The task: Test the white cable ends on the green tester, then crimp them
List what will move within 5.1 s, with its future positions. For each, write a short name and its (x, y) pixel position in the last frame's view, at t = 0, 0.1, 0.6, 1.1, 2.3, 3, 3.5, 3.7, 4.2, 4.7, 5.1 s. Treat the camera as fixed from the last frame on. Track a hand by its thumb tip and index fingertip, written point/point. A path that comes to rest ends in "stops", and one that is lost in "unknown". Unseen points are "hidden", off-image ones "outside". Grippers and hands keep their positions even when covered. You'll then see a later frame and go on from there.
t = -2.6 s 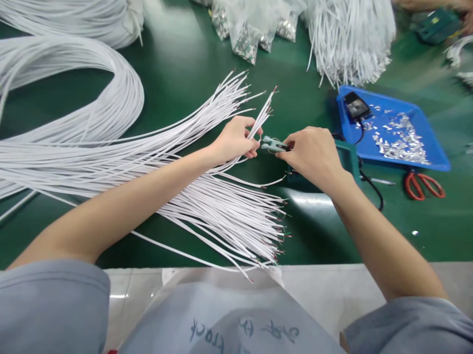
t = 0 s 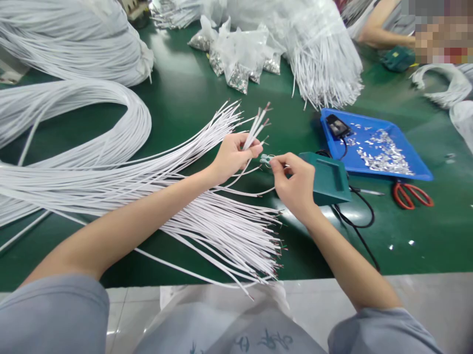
small bunch of white cables: (253, 134) (249, 128) (253, 148) (255, 148) (256, 147) (272, 149) (268, 149) (268, 148) (258, 147) (258, 152) (257, 153)
left hand: (262, 148)/(258, 153) (256, 141)/(258, 144) (253, 164)/(253, 167) (253, 166)/(252, 170) (253, 163)/(251, 168) (269, 159)/(265, 168) (272, 162)/(261, 172) (268, 158)/(262, 169) (255, 161)/(261, 160) (252, 169)/(255, 168) (253, 170)/(254, 168)
right hand: (271, 161)/(265, 167) (253, 175)/(246, 173) (271, 176)/(267, 168) (277, 168)/(282, 172) (244, 193)/(235, 184) (276, 157)/(278, 151) (276, 156)/(271, 160) (273, 163)/(266, 167) (282, 166)/(282, 163) (275, 168)/(277, 168) (270, 167)/(273, 168)

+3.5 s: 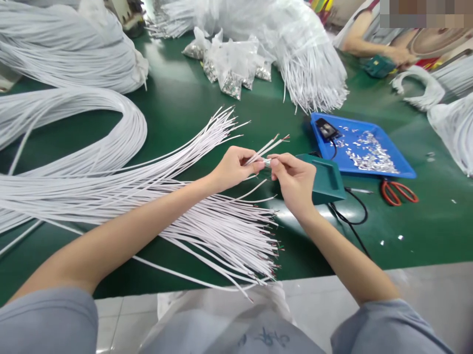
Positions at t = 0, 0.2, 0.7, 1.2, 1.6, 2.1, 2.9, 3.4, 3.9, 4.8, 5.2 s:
small bunch of white cables: (262, 152) (262, 151) (253, 151) (253, 155) (252, 157) (250, 156) (266, 148) (264, 154) (266, 163) (268, 162) (262, 156)
mint green clip: (270, 163) (269, 163) (269, 164) (261, 166) (260, 166) (268, 164) stops
left hand: (266, 165)/(256, 174) (263, 161)/(257, 172) (250, 164)/(256, 163) (248, 172)/(250, 171) (249, 173)/(249, 171) (249, 170)/(249, 169) (263, 156)/(262, 164) (274, 156)/(264, 165) (284, 172)/(263, 182) (289, 173)/(264, 178) (267, 161)/(260, 170)
right hand: (270, 159)/(265, 163) (268, 166)/(261, 170) (276, 168)/(277, 165) (270, 171)/(271, 170) (265, 170)/(268, 171) (287, 154)/(275, 152) (259, 173)/(253, 171) (276, 164)/(274, 169) (271, 167)/(268, 172) (274, 161)/(272, 165) (269, 165)/(269, 171)

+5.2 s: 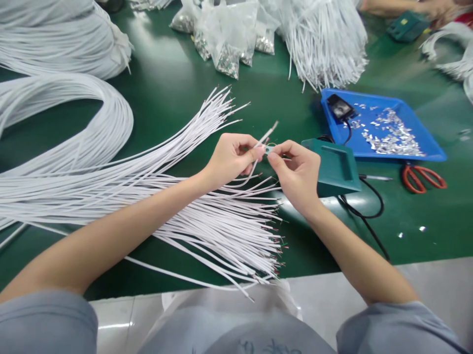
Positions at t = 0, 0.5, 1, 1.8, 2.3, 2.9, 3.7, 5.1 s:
small bunch of white cables: (261, 143) (246, 140) (249, 143) (248, 144) (256, 126) (269, 156) (264, 159) (248, 167)
left hand: (267, 148)/(258, 159) (250, 155)/(251, 161) (250, 157)/(250, 165) (248, 157)/(248, 165) (254, 128)/(262, 135) (268, 159)/(269, 165) (272, 161)/(269, 166) (249, 162)/(250, 168)
right hand: (270, 152)/(270, 159) (277, 160)/(283, 157) (275, 159)/(281, 162) (286, 143)/(276, 138) (247, 211)/(236, 221) (278, 148)/(285, 133) (272, 151)/(275, 150) (286, 146)/(278, 142)

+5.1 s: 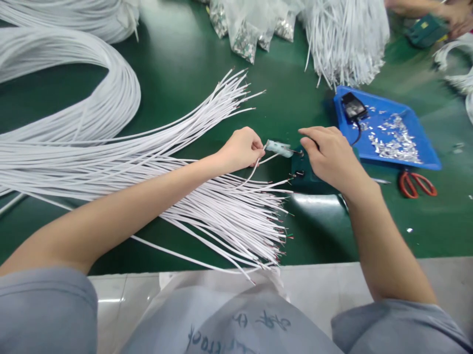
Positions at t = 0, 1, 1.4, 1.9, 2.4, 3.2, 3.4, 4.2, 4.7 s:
small bunch of white cables: hidden (239, 103) (242, 115) (252, 129) (263, 127) (281, 149) (281, 146) (281, 150) (276, 149)
left hand: (261, 152)/(262, 158) (228, 115)/(225, 118) (235, 124)/(232, 128) (239, 129)/(240, 135) (251, 127)/(253, 133) (296, 141)/(275, 151) (295, 147)/(274, 156) (288, 156)/(271, 158) (286, 149)/(272, 155)
right hand: (301, 139)/(292, 135) (241, 191)/(241, 199) (243, 190)/(243, 199) (243, 189)/(244, 199) (243, 190)/(243, 199) (290, 153)/(288, 141) (288, 150)/(287, 146) (287, 150)/(285, 147) (280, 152)/(283, 144)

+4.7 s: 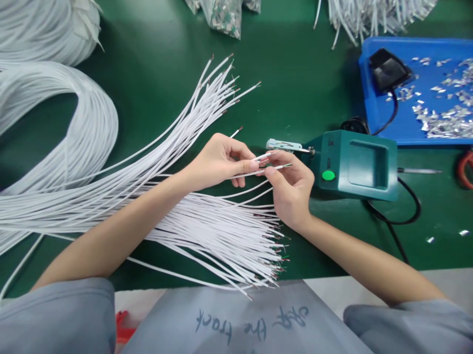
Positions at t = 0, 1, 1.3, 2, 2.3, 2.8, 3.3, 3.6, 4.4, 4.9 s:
small bunch of white cables: (260, 164) (262, 164) (247, 133) (252, 148) (256, 161) (255, 157) (246, 157) (248, 150) (242, 163) (240, 159)
mint green clip: (283, 146) (283, 146) (283, 146) (283, 146) (283, 146) (282, 146) (281, 146) (279, 146) (263, 152) (277, 147)
left hand: (269, 167)/(257, 172) (269, 167)/(256, 170) (258, 136)/(246, 149) (261, 158)/(254, 163) (264, 170)/(255, 173) (257, 159)/(256, 165) (248, 154)/(259, 137) (245, 153)/(258, 143) (246, 159)/(251, 153) (243, 156)/(248, 148)
right hand: (265, 168)/(269, 157) (262, 166)/(271, 150) (254, 180)/(248, 184) (260, 162)/(257, 155) (267, 153)/(276, 138) (261, 156)/(266, 142) (290, 145)/(289, 145) (286, 154)/(293, 147) (268, 157)/(280, 163) (301, 131)/(288, 129)

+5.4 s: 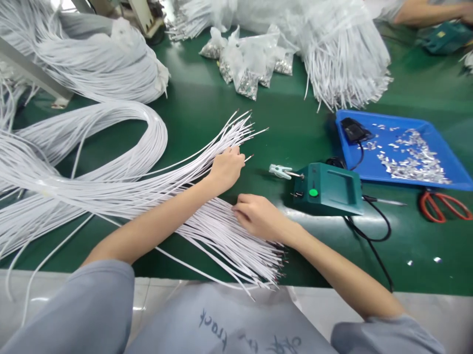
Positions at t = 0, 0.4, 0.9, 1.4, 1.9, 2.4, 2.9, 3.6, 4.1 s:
single white cable: (245, 160) (263, 170) (267, 175) (253, 179) hidden hidden hidden hidden hidden
pair of white cables: hidden hidden hidden hidden (234, 144) (248, 155) (262, 166) (268, 171) (267, 171)
left hand: (243, 162)/(243, 164) (263, 173)/(261, 177) (264, 177)/(264, 180) (249, 181)/(250, 187) (231, 154)/(229, 155) (237, 158)/(242, 156) (259, 173)/(255, 177) (275, 182)/(259, 180) (273, 186)/(257, 180)
right hand: (238, 211)/(238, 217) (261, 182)/(258, 189) (270, 174)/(277, 169) (260, 186)/(252, 180) (235, 216)/(238, 221) (235, 213)/(237, 219) (235, 212)/(236, 217) stops

